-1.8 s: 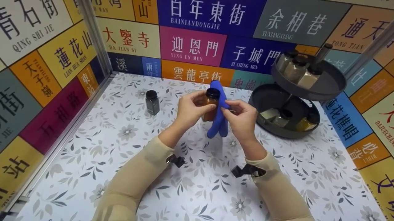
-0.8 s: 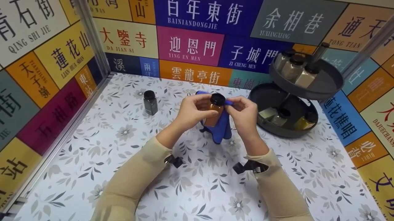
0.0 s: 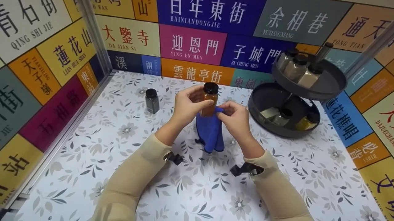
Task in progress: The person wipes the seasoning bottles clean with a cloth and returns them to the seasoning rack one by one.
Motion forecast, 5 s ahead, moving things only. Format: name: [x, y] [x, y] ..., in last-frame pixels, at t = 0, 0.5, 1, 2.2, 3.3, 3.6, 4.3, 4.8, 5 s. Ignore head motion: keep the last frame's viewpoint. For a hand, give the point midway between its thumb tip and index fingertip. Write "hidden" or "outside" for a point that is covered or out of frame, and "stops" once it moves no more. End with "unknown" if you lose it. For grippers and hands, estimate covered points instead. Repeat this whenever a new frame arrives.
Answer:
black-capped jar of orange seasoning: [209, 99] [216, 108] [209, 99] [214, 106] [206, 97] [211, 101] [213, 104] [206, 96] [206, 96]
blue cleaning cloth: [210, 129] [222, 120] [215, 122] [221, 115] [208, 126] [209, 128] [221, 111] [210, 126] [210, 128]
left hand: [214, 91] [222, 99] [213, 90] [219, 97] [210, 87] [215, 91] [218, 94] [209, 87] [209, 86]
right hand: [221, 108] [232, 98] [225, 104] [230, 100] [219, 106] [221, 105] [230, 99] [219, 107] [219, 107]

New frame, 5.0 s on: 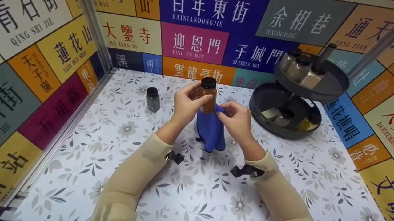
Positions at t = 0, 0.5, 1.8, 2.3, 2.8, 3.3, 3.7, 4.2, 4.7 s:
black-capped jar of orange seasoning: [208, 95] [216, 103] [207, 107] [203, 114] stops
blue cleaning cloth: [211, 128] [215, 130] [232, 113] [235, 111] stops
left hand: [212, 85] [221, 93] [212, 101] [209, 107] [208, 109] [210, 107] [210, 110] [209, 113] [208, 115]
right hand: [221, 107] [226, 103] [246, 94] [252, 91] [254, 91] [255, 91] [254, 91] stops

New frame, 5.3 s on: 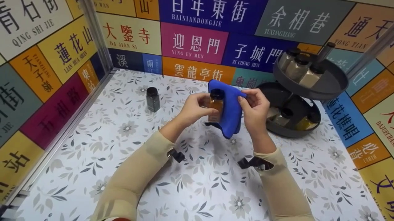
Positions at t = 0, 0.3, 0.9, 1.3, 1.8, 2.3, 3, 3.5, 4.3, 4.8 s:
black-capped jar of orange seasoning: [215, 106] [212, 103] [213, 101] [215, 104] [213, 101] [211, 98] [213, 99] [215, 104] [213, 101] [217, 106]
blue cleaning cloth: [228, 108] [221, 108] [217, 124] [225, 108] [220, 121] [219, 117] [213, 125] [224, 111] [214, 126] [225, 111]
left hand: [221, 102] [219, 97] [219, 95] [223, 99] [220, 96] [218, 94] [218, 94] [222, 99] [220, 96] [224, 102]
right hand: [243, 92] [230, 96] [227, 100] [233, 96] [229, 99] [226, 100] [224, 101] [231, 97] [226, 102] [235, 96]

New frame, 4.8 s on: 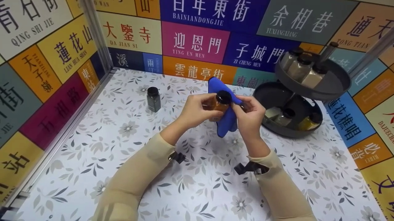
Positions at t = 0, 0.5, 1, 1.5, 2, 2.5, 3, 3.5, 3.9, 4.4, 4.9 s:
black-capped jar of orange seasoning: [219, 106] [211, 95] [218, 104] [220, 107] [210, 94] [212, 96] [222, 108] [214, 98] [218, 106] [214, 100] [217, 105]
blue cleaning cloth: [227, 111] [217, 121] [219, 129] [228, 114] [214, 125] [215, 128] [231, 107] [215, 123] [227, 99] [220, 111] [223, 104]
left hand: [226, 103] [218, 89] [225, 98] [227, 103] [216, 88] [218, 92] [228, 103] [219, 92] [225, 101] [220, 94] [224, 100]
right hand: [237, 96] [226, 103] [230, 103] [237, 96] [224, 105] [223, 104] [239, 94] [225, 102] [239, 96] [228, 105] [235, 95]

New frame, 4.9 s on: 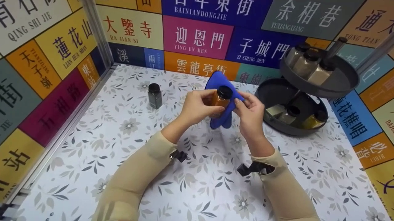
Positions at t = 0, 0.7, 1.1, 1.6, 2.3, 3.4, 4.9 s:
blue cleaning cloth: [226, 101] [226, 87] [218, 118] [230, 101] [219, 123] [226, 114] [230, 103]
right hand: [239, 93] [241, 94] [232, 99] [238, 95] [230, 99] [236, 96] [240, 94]

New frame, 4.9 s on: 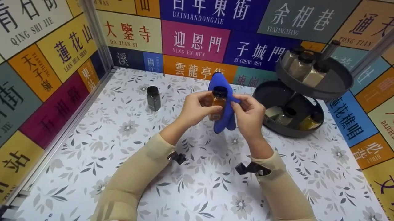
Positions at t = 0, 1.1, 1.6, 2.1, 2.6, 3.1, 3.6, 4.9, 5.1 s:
black-capped jar of orange seasoning: [218, 103] [218, 105] [209, 96] [218, 108] [206, 90] [221, 105] [212, 96] [204, 115] [204, 115]
blue cleaning cloth: [227, 104] [227, 104] [209, 123] [223, 116] [208, 118] [228, 117] [219, 112] [243, 100] [241, 100]
left hand: [225, 97] [224, 100] [215, 89] [223, 104] [212, 84] [226, 100] [218, 91] [209, 113] [209, 113]
right hand: [236, 96] [234, 96] [223, 104] [232, 97] [221, 103] [237, 94] [226, 101] [261, 86] [262, 85]

